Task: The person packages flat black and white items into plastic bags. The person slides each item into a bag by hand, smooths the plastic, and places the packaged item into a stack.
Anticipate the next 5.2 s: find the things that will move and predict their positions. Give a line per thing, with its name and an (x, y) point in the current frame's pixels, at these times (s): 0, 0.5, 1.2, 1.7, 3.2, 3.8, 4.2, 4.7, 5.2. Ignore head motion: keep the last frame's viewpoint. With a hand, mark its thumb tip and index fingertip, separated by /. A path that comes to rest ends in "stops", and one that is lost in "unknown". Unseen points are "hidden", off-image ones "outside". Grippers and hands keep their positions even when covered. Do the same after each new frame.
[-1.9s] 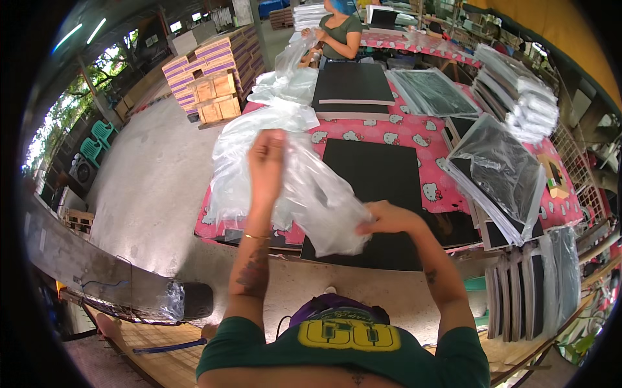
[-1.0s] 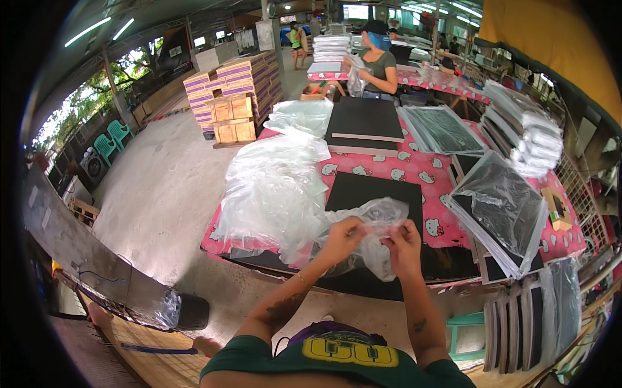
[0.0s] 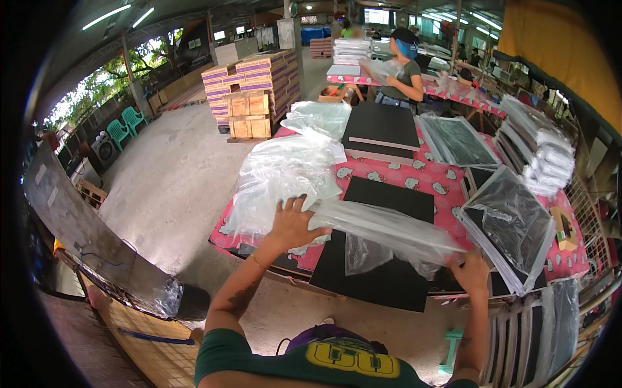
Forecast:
clear plastic bag: (384, 236) (358, 276) (371, 274) (365, 310) (375, 299) (418, 160) (432, 171) (514, 229) (511, 225)
black and white board: (379, 238) (379, 238) (379, 238) (379, 238) (380, 232) (408, 175) (433, 170) (514, 228) (511, 225)
left hand: (318, 220)/(316, 210) (307, 214)/(322, 232) (295, 221)/(307, 220) (288, 289)/(296, 286) (302, 264)/(305, 258) (335, 167)/(337, 166) (370, 197)/(370, 196) (425, 216)/(424, 211) (314, 225)/(306, 217)
right hand: (451, 260)/(462, 259) (427, 313)/(419, 309) (437, 285)/(426, 288) (429, 313)/(416, 311) (450, 313)/(461, 293) (471, 212)/(466, 206) (454, 248)/(459, 244) (534, 276)/(539, 283) (342, 242)/(337, 244)

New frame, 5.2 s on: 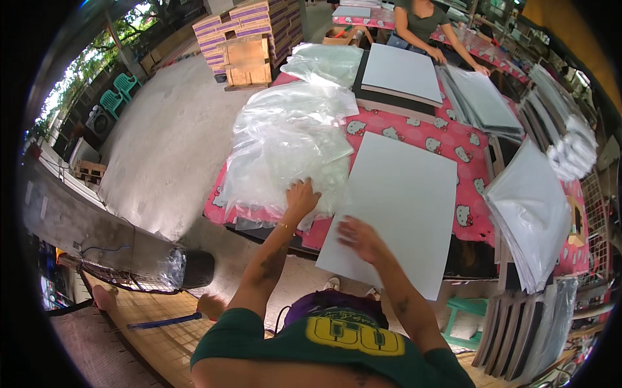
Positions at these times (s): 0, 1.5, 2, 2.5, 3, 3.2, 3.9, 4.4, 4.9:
clear plastic bag: (296, 175) (405, 270) (404, 276) (425, 280) (432, 249) (438, 232) (433, 294) (381, 274) (372, 298)
left hand: (318, 192)/(308, 183) (385, 236)/(387, 236) (344, 232)/(355, 223) (393, 253)/(406, 252) (411, 240)/(416, 245) (379, 258)/(398, 257) (360, 298)/(369, 284) (310, 231)/(320, 212) (309, 275)/(313, 261)
right hand: (351, 219)/(345, 218) (460, 276)/(447, 272) (472, 275)/(465, 267) (482, 260)/(486, 255) (435, 238)/(452, 229) (463, 238)/(469, 236) (487, 291)/(473, 285) (435, 323)/(429, 314) (432, 307)/(438, 293)

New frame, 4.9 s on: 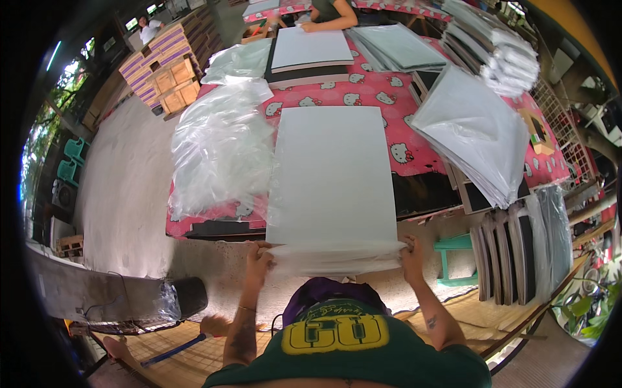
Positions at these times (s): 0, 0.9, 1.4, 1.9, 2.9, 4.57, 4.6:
clear plastic bag: (335, 259) (313, 37) (352, 79) (486, 94) (474, 120) (472, 130) (472, 130)
black and white board: (332, 177) (332, 96) (355, 85) (482, 103) (474, 122) (472, 130) (472, 130)
left hand: (267, 254)/(268, 240) (201, 75)/(207, 66) (288, 141)/(287, 142) (410, 105)/(412, 109) (394, 128)/(393, 115) (318, 186)/(313, 186) (319, 184)/(314, 185)
right hand: (402, 251)/(405, 235) (464, 81)/(457, 70) (401, 158)/(399, 158) (515, 167)/(512, 166) (464, 167)/(469, 152) (345, 198)/(344, 204) (347, 197)/(346, 204)

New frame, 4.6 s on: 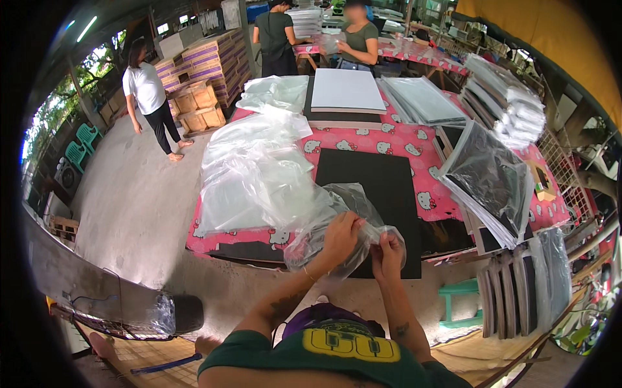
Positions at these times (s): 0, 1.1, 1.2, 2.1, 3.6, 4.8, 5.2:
clear plastic bag: (335, 226) (377, 252) (380, 251) (390, 252) (393, 273) (388, 186) (392, 108)
black and white board: (371, 202) (371, 202) (371, 202) (371, 202) (371, 202) (378, 208) (385, 128)
left hand: (363, 222)/(358, 222) (332, 207)/(330, 205) (351, 221)/(350, 213) (386, 212)/(376, 220) (331, 284)/(334, 279) (271, 149)/(287, 135) (316, 140)/(317, 138)
right hand: (385, 235)/(384, 241) (447, 264)/(443, 264) (442, 265)/(440, 263) (412, 238)/(408, 232) (460, 248)/(448, 248) (502, 206)/(498, 180) (441, 175)/(438, 175)

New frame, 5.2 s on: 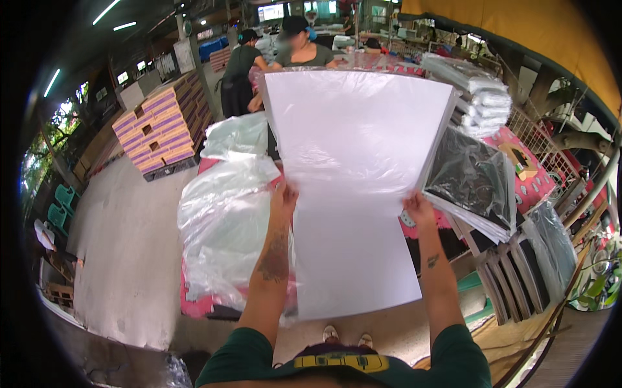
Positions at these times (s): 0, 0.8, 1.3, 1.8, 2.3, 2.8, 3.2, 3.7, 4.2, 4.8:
clear plastic bag: (355, 134) (461, 148) (477, 176) (469, 183) stops
black and white board: (352, 155) (461, 148) (477, 176) (469, 183) stops
clear plastic bag: hidden (246, 264) (254, 254) (333, 274) (340, 291) (351, 290) (376, 282) (395, 300) (368, 308) (359, 323)
black and white board: (355, 272) (355, 272) (355, 272) (355, 272) (355, 272) (355, 272) (355, 272) (355, 272) (355, 272) (352, 250)
left hand: (284, 184)/(285, 181) (279, 299)/(274, 286) (269, 277)/(271, 268) (324, 223)/(324, 215) (346, 284)/(344, 272) (336, 280)/(339, 276) (337, 266)/(325, 265) (345, 320)/(348, 303) (311, 326)/(315, 328) (303, 324)/(298, 309)
right hand: (419, 189)/(416, 190) (493, 184)/(494, 183) (508, 199)/(518, 195) (374, 232)/(364, 226) (383, 272)/(369, 273) (392, 275)/(385, 271) (404, 280)/(415, 267) (458, 266)/(451, 265) (446, 291)/(439, 287) (419, 304)/(421, 291)

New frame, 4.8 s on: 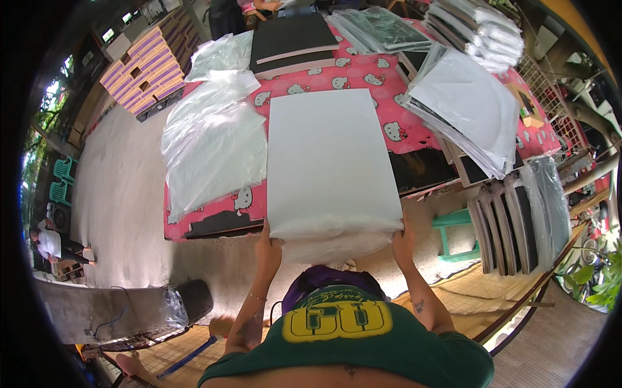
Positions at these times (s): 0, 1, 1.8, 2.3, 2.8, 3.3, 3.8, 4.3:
clear plastic bag: (335, 242) (318, 58) (461, 92) (458, 100) (450, 98) stops
black and white board: (330, 160) (319, 62) (460, 97) (458, 100) (450, 98) stops
clear plastic bag: hidden hidden hidden (220, 163) (215, 161) (228, 159) (259, 125) hidden
left hand: (273, 238)/(269, 222) (243, 129)/(247, 124) (396, 93)/(397, 98) (226, 178)/(220, 176) (222, 164)/(222, 163) (212, 127)/(204, 124) (204, 182)/(198, 176) (198, 134)/(198, 136)
right hand: (399, 228)/(402, 213) (392, 133)/(388, 133) (501, 147)/(503, 153) (506, 151)/(517, 159) (237, 204)/(231, 186) (230, 207)/(230, 196) (289, 112)/(278, 110) (356, 113)/(344, 115)

